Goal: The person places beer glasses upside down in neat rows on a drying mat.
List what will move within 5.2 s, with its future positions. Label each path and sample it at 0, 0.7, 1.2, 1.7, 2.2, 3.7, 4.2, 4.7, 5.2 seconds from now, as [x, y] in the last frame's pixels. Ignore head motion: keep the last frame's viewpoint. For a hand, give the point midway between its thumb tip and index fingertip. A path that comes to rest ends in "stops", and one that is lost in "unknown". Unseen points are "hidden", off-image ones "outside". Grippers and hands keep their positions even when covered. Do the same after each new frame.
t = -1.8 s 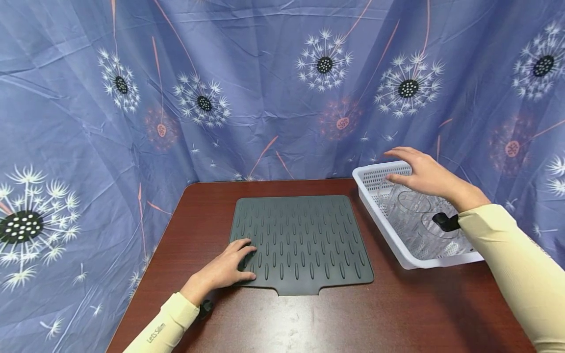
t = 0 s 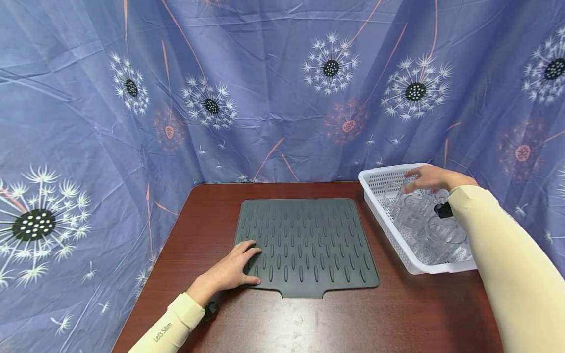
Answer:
clear beer mug with handle: [405, 195] [404, 194] [404, 190] [406, 184] [411, 177] [385, 189] [366, 203] [351, 211] [338, 218]
right hand: [411, 184] [409, 183] [413, 175] [417, 166] [420, 159] [414, 175] [398, 187] [378, 197] [362, 206]

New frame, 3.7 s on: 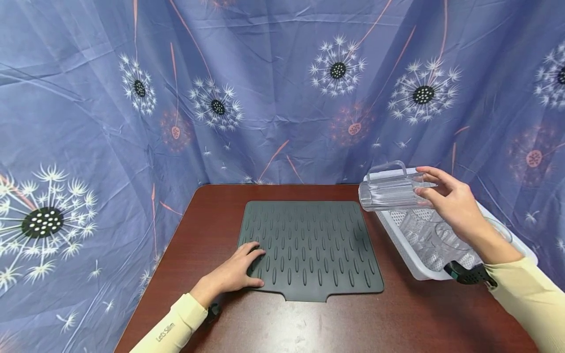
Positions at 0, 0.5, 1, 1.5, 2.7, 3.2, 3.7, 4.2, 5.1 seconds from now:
clear beer mug with handle: [395, 193] [377, 206] [358, 215] [342, 222] [323, 231] [314, 233] [309, 233] [304, 231] [277, 225]
right hand: [422, 178] [405, 191] [384, 201] [368, 209] [348, 218] [340, 222] [334, 223] [329, 219] [365, 206]

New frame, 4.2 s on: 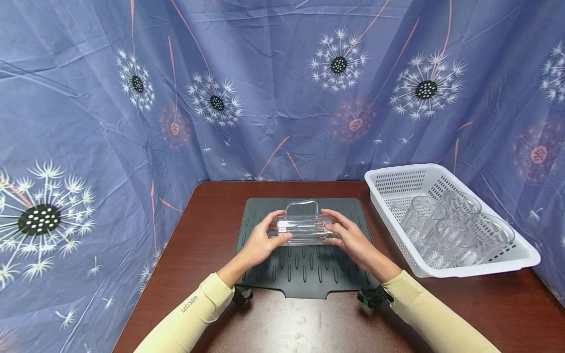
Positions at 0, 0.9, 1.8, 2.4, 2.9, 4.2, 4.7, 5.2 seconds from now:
clear beer mug with handle: [304, 228] [277, 223] [256, 214] [250, 209] [248, 203] [258, 196] stops
left hand: [294, 223] [268, 216] [250, 205] [246, 199] [243, 192] [263, 183] [268, 185] [271, 184]
right hand: [329, 217] [366, 203] [403, 204] [403, 210] [406, 210] stops

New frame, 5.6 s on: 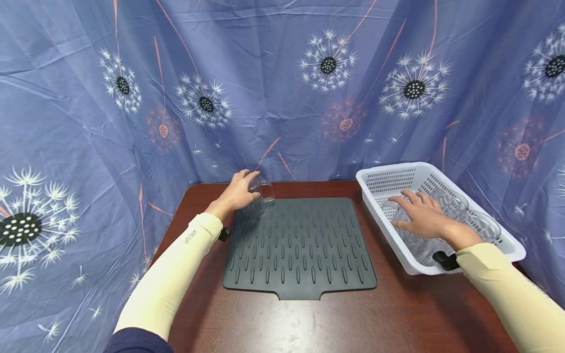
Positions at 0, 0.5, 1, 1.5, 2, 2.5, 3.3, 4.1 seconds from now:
clear beer mug with handle: [403, 215] [403, 215] [403, 215] [403, 215] [403, 215] [406, 214] [407, 207] [408, 188]
left hand: [264, 183] [258, 186] [255, 198] [257, 221] [260, 240] [261, 252] stops
right hand: [396, 211] [399, 212] [403, 214] [403, 213] [405, 212] [406, 211] [410, 197] [417, 176]

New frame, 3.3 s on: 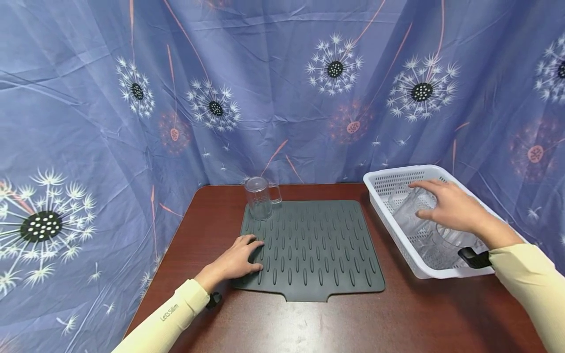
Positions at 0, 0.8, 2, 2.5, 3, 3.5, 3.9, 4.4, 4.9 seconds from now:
clear beer mug with handle: [415, 209] [415, 189] [385, 198] [374, 206] [360, 215] [348, 222] [340, 230] [332, 233] [324, 234]
left hand: [267, 255] [268, 256] [268, 255] [268, 256] [269, 256] [269, 256] [271, 255] [278, 251] [292, 241]
right hand: [418, 199] [425, 178] [406, 185] [398, 193] [382, 202] [370, 208] [361, 217] [353, 222] [346, 224]

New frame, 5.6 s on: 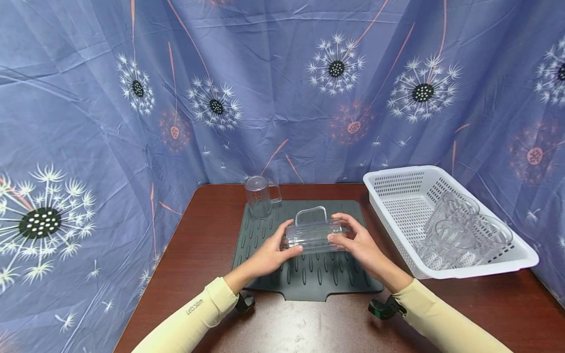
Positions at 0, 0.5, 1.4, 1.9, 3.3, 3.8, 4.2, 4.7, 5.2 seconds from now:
clear beer mug with handle: [314, 236] [313, 235] [308, 234] [300, 231] [293, 224] [294, 218] [295, 211] [296, 204] [294, 200]
left hand: [303, 234] [303, 229] [298, 224] [293, 221] [292, 212] [295, 205] [299, 198] [306, 187] [306, 187]
right hand: [334, 227] [335, 227] [349, 227] [381, 223] [425, 235] stops

